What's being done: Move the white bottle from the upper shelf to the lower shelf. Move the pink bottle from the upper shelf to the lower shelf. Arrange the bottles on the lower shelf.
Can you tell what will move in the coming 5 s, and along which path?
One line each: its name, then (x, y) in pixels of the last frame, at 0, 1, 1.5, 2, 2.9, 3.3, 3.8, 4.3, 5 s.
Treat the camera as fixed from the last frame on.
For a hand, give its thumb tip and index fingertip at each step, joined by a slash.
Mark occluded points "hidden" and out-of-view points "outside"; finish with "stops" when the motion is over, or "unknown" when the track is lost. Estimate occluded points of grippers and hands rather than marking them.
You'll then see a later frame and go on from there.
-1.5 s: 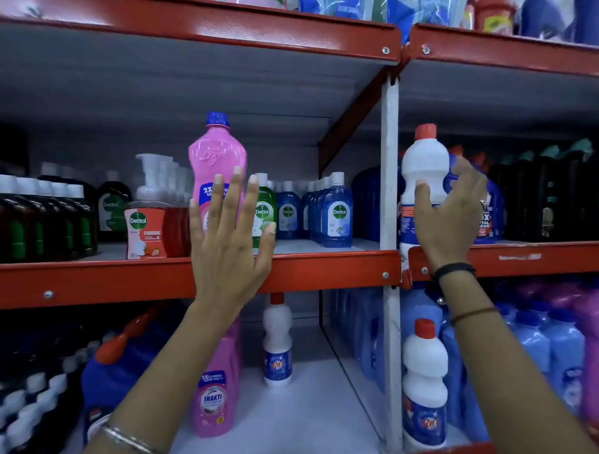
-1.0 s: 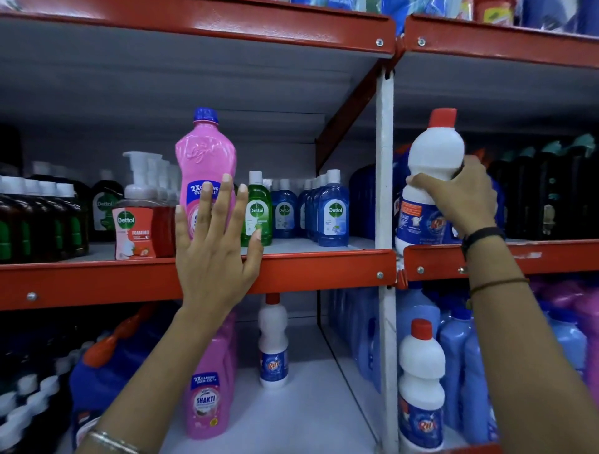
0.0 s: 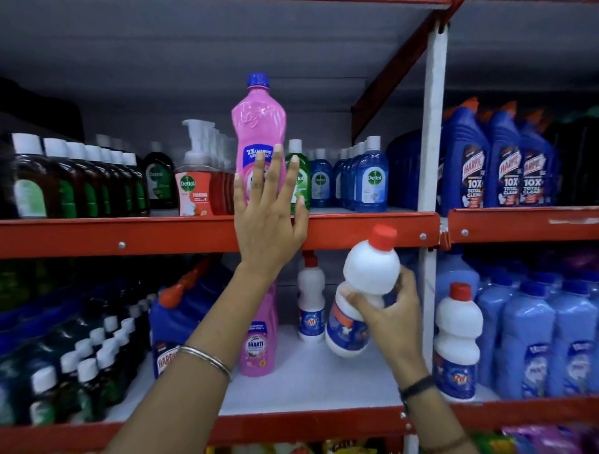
white bottle with red cap: (363, 292) (315, 314) (312, 313) (307, 314) stops
white bottle with red cap: (457, 343) (457, 343) (457, 343) (456, 339) (408, 335) (310, 341) (316, 339) (315, 340) (310, 344)
left hand: (297, 198)/(289, 156) (297, 197)/(289, 155) (296, 198)/(289, 155) (297, 197)/(290, 155) (295, 197)/(288, 155) (295, 198)/(289, 156) (296, 198)/(288, 156) (294, 202)/(289, 161) (216, 211)/(197, 169)
right hand: (342, 292)/(380, 263) (296, 309)/(328, 300) (299, 306)/(329, 298) (447, 337)/(484, 323) (387, 328)/(419, 304) (289, 340)/(320, 312) (297, 332)/(328, 318) (302, 339)/(332, 316) (226, 165)/(293, 145)

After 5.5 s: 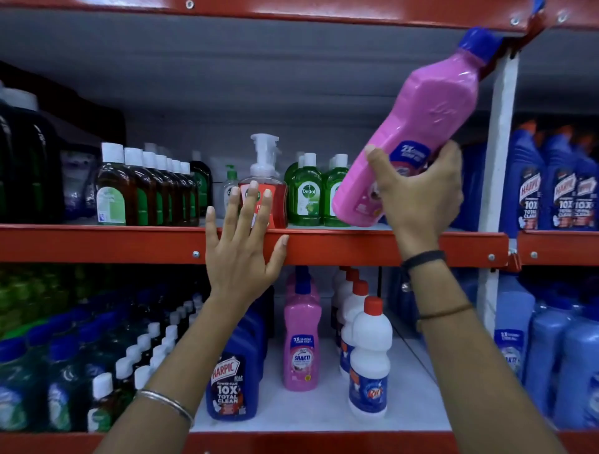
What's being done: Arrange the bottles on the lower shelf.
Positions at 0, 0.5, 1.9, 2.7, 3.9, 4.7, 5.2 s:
pink bottle with blue cap: (415, 131) (354, 293) (304, 353) stops
left hand: (283, 232)/(263, 191) (284, 232)/(265, 192) (311, 293)/(303, 255) (340, 366)/(360, 348) (268, 368)/(285, 350) (191, 369)/(205, 348) (192, 365)/(199, 346)
right hand: (369, 145)/(420, 145) (314, 310)/(366, 295) (381, 373)/(381, 364) (425, 364)/(383, 359) (352, 372)/(321, 360) (266, 369)/(257, 356) (298, 380)/(272, 374)

